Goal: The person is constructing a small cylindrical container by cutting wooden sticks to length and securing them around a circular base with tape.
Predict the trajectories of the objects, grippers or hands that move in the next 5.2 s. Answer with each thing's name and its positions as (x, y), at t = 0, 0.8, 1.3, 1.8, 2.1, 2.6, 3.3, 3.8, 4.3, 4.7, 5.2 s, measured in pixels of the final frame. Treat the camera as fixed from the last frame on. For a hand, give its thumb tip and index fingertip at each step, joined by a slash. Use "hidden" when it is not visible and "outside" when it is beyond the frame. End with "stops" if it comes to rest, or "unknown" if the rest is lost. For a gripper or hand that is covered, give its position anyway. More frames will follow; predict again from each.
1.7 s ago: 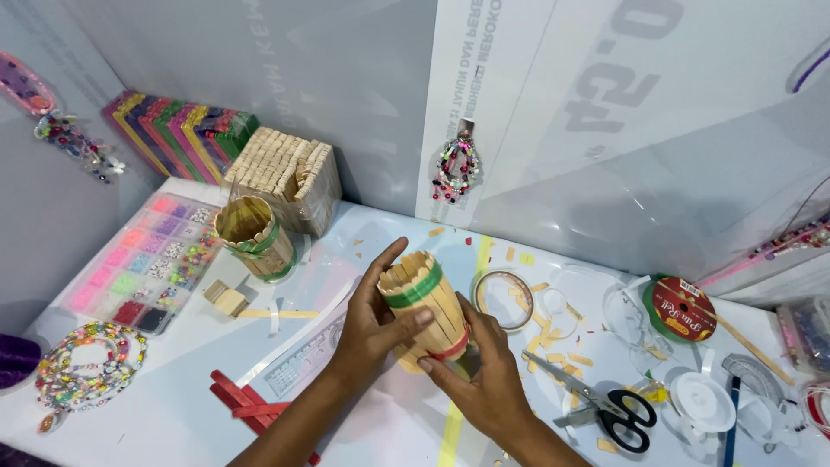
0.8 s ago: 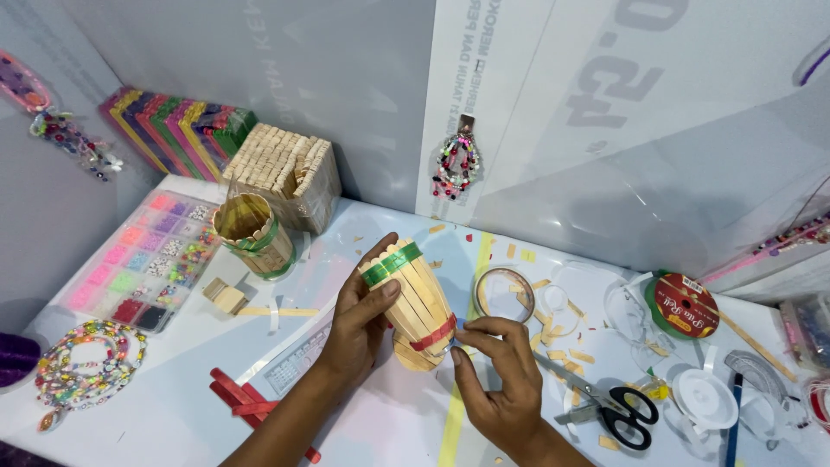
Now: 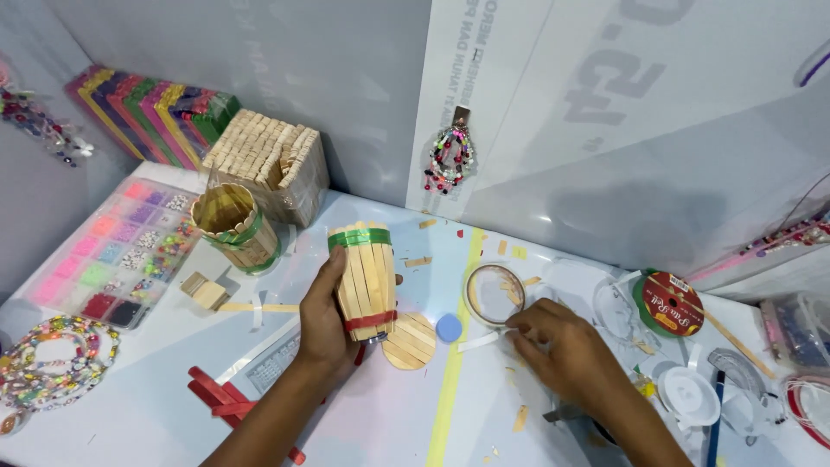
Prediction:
wooden stick vase with green and red bands: (364, 282) (375, 288) (376, 288) (372, 287) (368, 287) (366, 286) (375, 285) (385, 277) (445, 283) (481, 263) (480, 263)
round wooden stick base: (409, 341) (409, 341) (409, 341) (409, 341) (409, 341) (409, 341) (409, 341) (409, 341) (409, 341) (413, 344) (419, 320)
short white tape backing strip: (480, 341) hidden hidden hidden hidden hidden hidden hidden hidden (487, 363) hidden
left hand: (340, 251)/(377, 246) (351, 254)/(386, 256) (356, 257)/(369, 232) (349, 256)/(360, 232) (348, 258)/(355, 231) (344, 263)/(347, 229) (349, 260)/(357, 233) (408, 312)/(354, 209) (422, 333)/(386, 234) (411, 383)/(418, 316) (413, 306)/(420, 299)
right hand: (512, 339)/(507, 329) (408, 352)/(396, 332) (398, 348)/(398, 333) (400, 347)/(402, 328) (400, 349)/(400, 325) (395, 360)/(395, 352) (419, 328)/(418, 311) (428, 334)/(432, 278) (438, 307)/(436, 279) (485, 266)/(464, 251) (480, 271)/(462, 251)

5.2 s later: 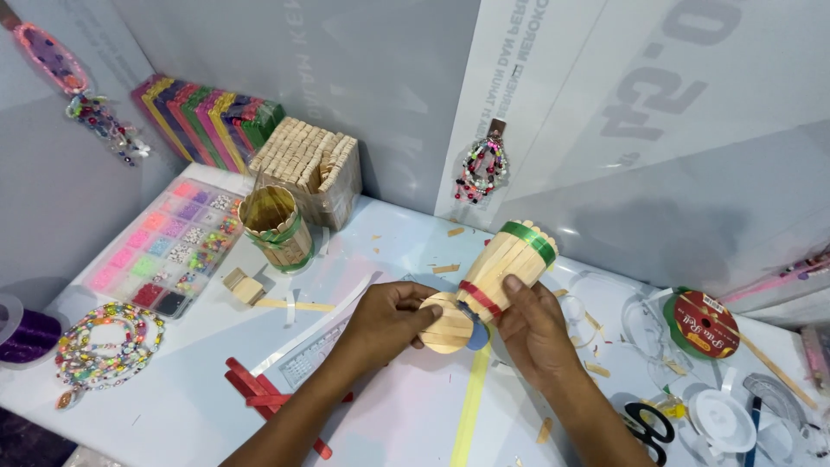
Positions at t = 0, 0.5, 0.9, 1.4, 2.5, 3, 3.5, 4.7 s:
wooden stick vase with green and red bands: (507, 270) (490, 275) (489, 272) (489, 270) (494, 266) (487, 269) stops
round wooden stick base: (445, 323) (457, 321) (457, 318) (463, 318) (475, 327) (473, 326) (469, 328) (465, 325)
left hand: (439, 309)/(446, 303) (442, 296)/(455, 301) (441, 296)/(455, 298) (443, 296)/(448, 293) (455, 317)/(457, 296) (454, 317)/(455, 295) (449, 312)/(447, 286) (448, 301)/(459, 289)
right hand: (508, 278)/(489, 258) (475, 295)/(490, 265) (469, 296)/(482, 266) (462, 288)/(478, 271) (478, 269)/(477, 276) (464, 289)/(473, 274) (457, 301)/(473, 275) (459, 304)/(477, 269)

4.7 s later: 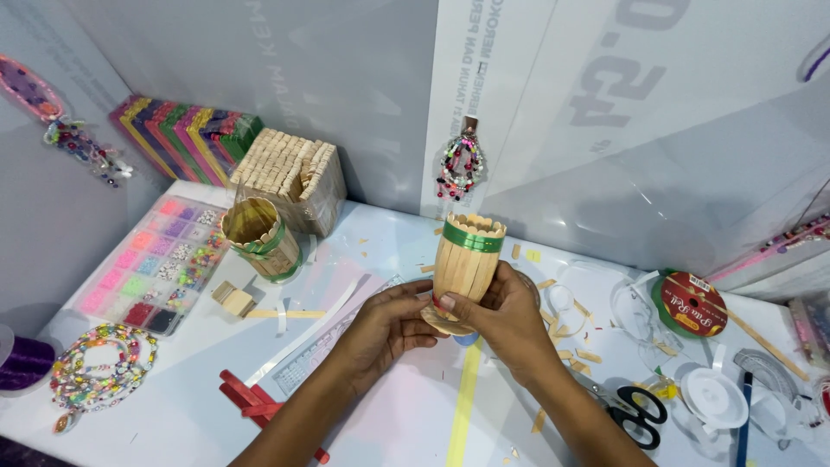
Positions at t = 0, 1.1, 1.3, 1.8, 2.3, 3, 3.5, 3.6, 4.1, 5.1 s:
wooden stick vase with green and red bands: (466, 265) (483, 253) (509, 241) (453, 235) (385, 225) stops
round wooden stick base: (447, 320) (455, 306) (452, 300) (386, 265) (404, 290) (414, 295) (438, 315) (433, 317) (434, 317) (444, 321)
small cut piece of wooden stick: (438, 231) (438, 231) (438, 231) (438, 231) (438, 231) (438, 231) (438, 231) (438, 231) (438, 250) (439, 297)
left hand: (432, 298)/(444, 286) (439, 312)/(442, 303) (435, 303)/(434, 301) (368, 263)/(368, 269) (387, 281)/(384, 289) (400, 288)/(395, 298) (429, 298)/(428, 307) (427, 296)/(425, 310) (430, 300)/(429, 315) (442, 308)/(444, 312)
right hand: (442, 300)/(459, 265) (463, 264)/(467, 270) (482, 250)/(489, 252) (457, 268)/(481, 218) (391, 234)/(393, 189) (402, 213)/(412, 195) (450, 287)/(454, 307) (460, 263)/(459, 278) (444, 230)/(445, 236) (446, 295)/(443, 299)

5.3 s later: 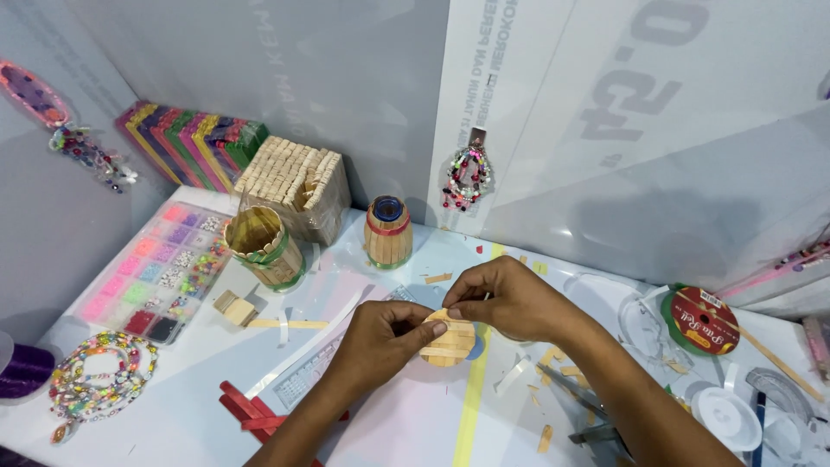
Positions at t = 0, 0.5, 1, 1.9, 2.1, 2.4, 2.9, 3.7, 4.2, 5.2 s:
round wooden stick base: (446, 337) (446, 341) (447, 339) (451, 349) (466, 372) (502, 417) (506, 418) (504, 406) (507, 393) (506, 404)
small cut piece of wooden stick: (441, 313) (441, 317) (449, 314) (502, 295) (543, 330) (523, 390) (505, 393) (522, 362) (518, 375) (508, 379)
left hand: (445, 324)/(446, 329) (444, 322)/(451, 320) (442, 320)/(447, 314) (448, 331)/(451, 329) (463, 355)/(465, 338) (498, 410)/(498, 382) (502, 411)/(504, 390) (496, 397)/(498, 366) (498, 394)/(496, 355) (501, 391)/(507, 386)
right hand: (450, 310)/(445, 317) (446, 316)/(444, 321) (458, 314)/(448, 314) (511, 306)/(512, 309) (551, 337)/(543, 333) (532, 394)/(531, 392) (512, 392)/(511, 393) (543, 371)/(528, 371) (523, 379)/(519, 388) (517, 383)/(511, 390)

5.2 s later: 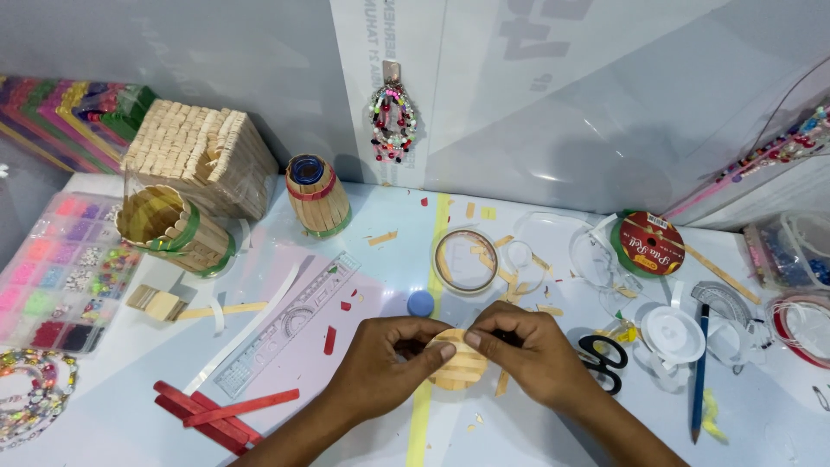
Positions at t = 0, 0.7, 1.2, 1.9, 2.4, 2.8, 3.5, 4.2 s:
round wooden stick base: (455, 359) (451, 357) (450, 355) (451, 356) (449, 354) (447, 360) (432, 369) (432, 369)
small cut piece of wooden stick: (458, 333) (468, 311) (465, 330) (452, 330) (452, 331) (449, 333) (439, 322) (417, 309)
left hand: (451, 346)/(459, 340) (448, 335)/(455, 340) (449, 336)/(455, 340) (451, 340)/(459, 338) (449, 337)/(457, 335) (447, 343)/(453, 333) (443, 330)/(455, 324) (423, 315)/(419, 321)
right hand: (468, 335)/(464, 343) (484, 327)/(470, 319) (477, 332)/(473, 331) (464, 332)/(460, 324) (464, 332)/(457, 322) (461, 335)/(456, 329) (448, 342)/(453, 335) (571, 303)/(559, 299)

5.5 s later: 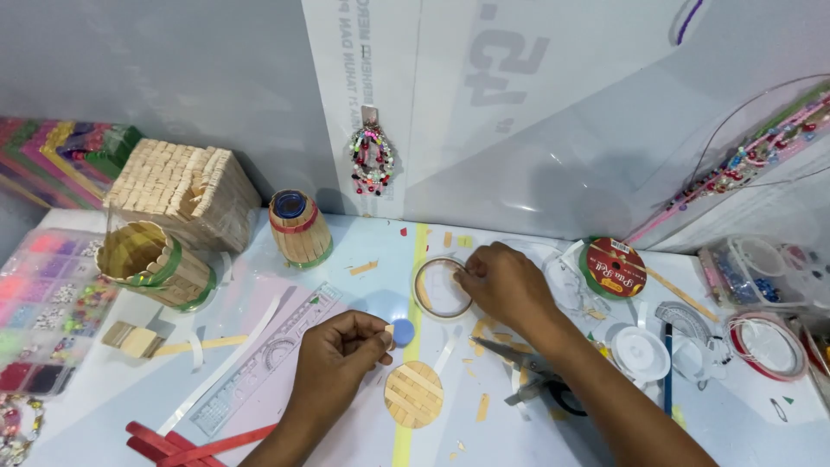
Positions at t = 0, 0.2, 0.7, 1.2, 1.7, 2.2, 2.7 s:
small cut piece of wooden stick: (389, 330) (383, 322) (409, 352) (411, 358) (404, 356) (396, 337) (389, 321)
roll of double-sided tape: (442, 288) (443, 287) (421, 314) (418, 313) (409, 308) (423, 322) (420, 317)
left hand: (389, 336)/(392, 335) (382, 327)/(384, 328) (407, 357)/(409, 355) (409, 360)/(412, 359) (402, 356)/(403, 359) (424, 378)/(423, 378) (390, 331)/(391, 308)
right hand: (462, 275)/(473, 276) (455, 263)/(461, 269) (427, 287)/(422, 274) (442, 283)/(415, 271) (472, 292)/(448, 288) (413, 323)/(412, 327) (432, 332)/(430, 345)

